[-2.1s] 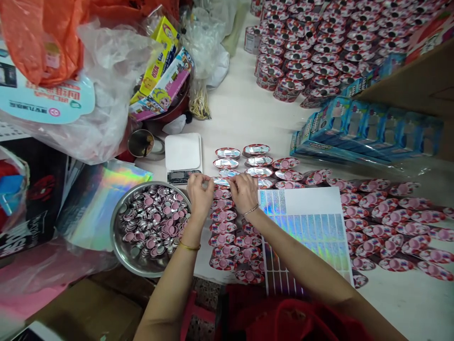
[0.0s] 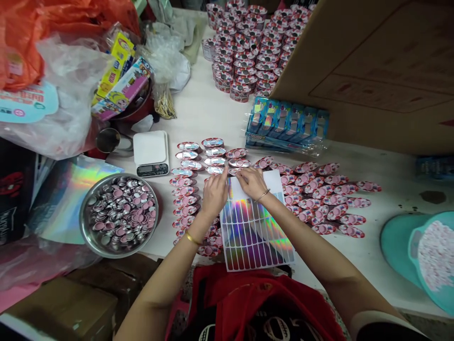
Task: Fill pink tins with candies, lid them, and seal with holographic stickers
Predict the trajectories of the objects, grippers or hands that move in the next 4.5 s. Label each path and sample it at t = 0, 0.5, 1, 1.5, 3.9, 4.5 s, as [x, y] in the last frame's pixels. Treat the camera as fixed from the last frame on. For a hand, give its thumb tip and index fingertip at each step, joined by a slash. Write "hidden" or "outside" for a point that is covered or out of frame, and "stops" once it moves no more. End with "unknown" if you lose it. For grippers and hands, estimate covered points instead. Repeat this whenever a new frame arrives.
holographic sticker strip: hidden [229, 196] [199, 192] [182, 183] stops
holographic sticker strip: hidden hidden [173, 174] [160, 162] [130, 244] [174, 201]
left hand: [228, 186]/[228, 169] [229, 198]/[228, 182] [189, 191]/[172, 177] [172, 182]/[160, 166] [132, 242]/[136, 242] [170, 200]/[169, 202]
right hand: [237, 175]/[237, 179] [241, 174]/[240, 178] [205, 188]/[208, 192] [188, 181]/[189, 185] unknown

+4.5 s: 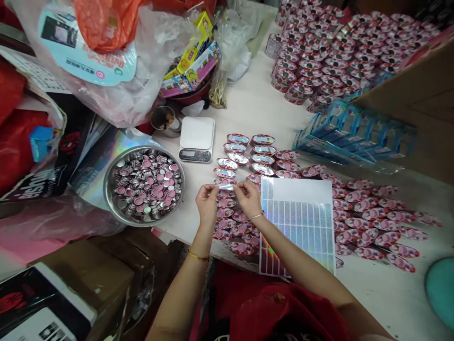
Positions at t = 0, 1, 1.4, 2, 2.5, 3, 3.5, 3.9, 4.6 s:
holographic sticker strip: hidden hidden hidden hidden hidden hidden hidden [257, 197] [226, 192]
left hand: [218, 185]/[215, 188] [229, 177]/[225, 168] [268, 177]/[268, 175] [269, 182]/[275, 178] [267, 182]/[271, 167] [266, 184]/[269, 166] [266, 190]/[270, 173] [247, 194]/[228, 174] [219, 192]/[204, 176]
right hand: [234, 185]/[236, 191] [250, 179]/[246, 170] [279, 177]/[275, 172] [277, 174]/[273, 179] [277, 174]/[273, 179] [276, 174]/[273, 179] [276, 175]/[273, 180] [274, 181]/[271, 174] [232, 190]/[233, 195]

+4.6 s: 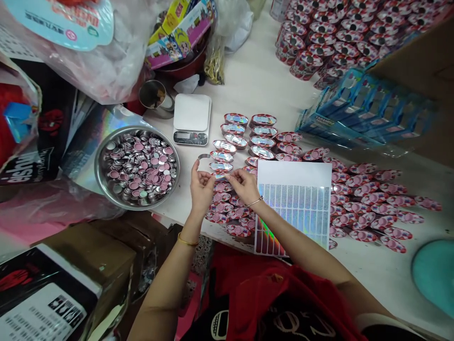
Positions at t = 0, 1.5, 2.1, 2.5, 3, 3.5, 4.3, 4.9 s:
holographic sticker sheet: [293, 208] [293, 208] [293, 208] [294, 211] [322, 235] [352, 306] [344, 294] [310, 239]
holographic sticker strip: [203, 156] [221, 186] stops
left hand: [215, 176]/[199, 159] [211, 185]/[211, 188] [219, 184]/[211, 177] [263, 187]/[256, 183] [302, 204]/[293, 206] [355, 285]/[319, 262] [319, 261]/[298, 237] [325, 205]/[316, 204]
right hand: [228, 174]/[229, 179] [230, 184]/[231, 188] [253, 184]/[252, 173] [320, 186]/[325, 186] [298, 221]/[301, 184] [324, 280]/[332, 217] [357, 285]/[365, 278] [367, 217]/[356, 213]

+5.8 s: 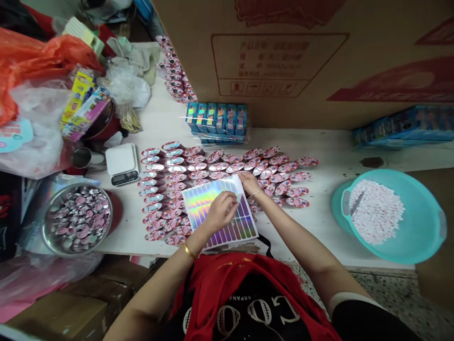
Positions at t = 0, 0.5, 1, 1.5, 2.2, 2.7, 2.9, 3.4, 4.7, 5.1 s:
holographic sticker strip: hidden hidden [200, 202] [151, 228] [154, 221] stops
holographic sticker strip: hidden hidden [169, 181] [125, 214] [136, 213] [143, 234] [149, 232] [155, 230] stops
left hand: [236, 200]/[236, 198] [226, 181]/[233, 166] [193, 203]/[173, 190] [143, 230]/[126, 223] [148, 224]/[135, 215] [134, 236]/[135, 238] [140, 235]/[140, 238] [147, 233]/[146, 236] [212, 186]/[212, 182] [220, 186]/[224, 180]
right hand: [237, 170]/[241, 180] [235, 169]/[239, 180] [226, 184]/[226, 179] [159, 220]/[164, 225] [159, 216]/[161, 212] [147, 226]/[157, 228] [153, 224]/[161, 227] [158, 226]/[164, 229] [232, 179]/[237, 184] [228, 178]/[233, 184]

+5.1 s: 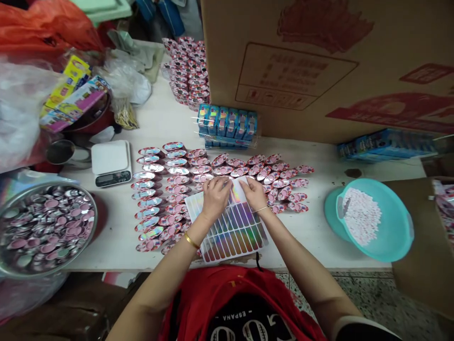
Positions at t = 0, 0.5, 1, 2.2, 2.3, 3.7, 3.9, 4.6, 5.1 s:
holographic sticker strip: hidden hidden [230, 199] [151, 250] stops
holographic sticker strip: hidden hidden [227, 182] [121, 237] [124, 238] [162, 265] [164, 263] [172, 257] hidden
left hand: [231, 189]/[234, 183] [230, 188]/[230, 173] [226, 203]/[217, 185] [143, 252]/[128, 240] [145, 251]/[132, 239] [161, 260]/[159, 262] [164, 258]/[162, 261] [170, 254]/[167, 254] [206, 201]/[204, 190]
right hand: [240, 180]/[242, 187] [245, 179]/[246, 186] [250, 179]/[250, 180] [159, 246]/[163, 248] [160, 246]/[163, 246] [176, 253]/[185, 256] [176, 256]/[185, 255] [186, 251]/[185, 246] [222, 205]/[219, 197]

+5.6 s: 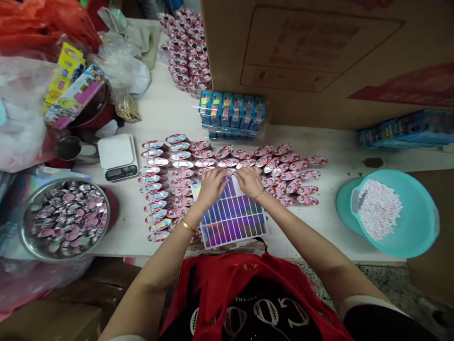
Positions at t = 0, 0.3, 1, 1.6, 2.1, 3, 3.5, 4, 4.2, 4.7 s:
holographic sticker strip: hidden hidden hidden [199, 185] [181, 175] stops
holographic sticker strip: hidden hidden hidden [163, 166] [155, 162] [172, 181] [181, 185] stops
left hand: [226, 180]/[228, 174] [232, 190]/[236, 188] [222, 185]/[230, 170] [186, 184]/[168, 173] [173, 176]/[157, 162] [166, 180]/[164, 182] [175, 185]/[175, 186] [187, 181]/[186, 173] [217, 184]/[215, 178] [221, 182]/[225, 178]
right hand: [235, 173]/[236, 177] [237, 169]/[237, 174] [235, 168]/[235, 173] [210, 181]/[211, 184] [188, 171]/[191, 175] [181, 175]/[185, 178] [187, 182]/[189, 185] [197, 177]/[194, 167] [222, 171]/[221, 165] [225, 173]/[226, 177]

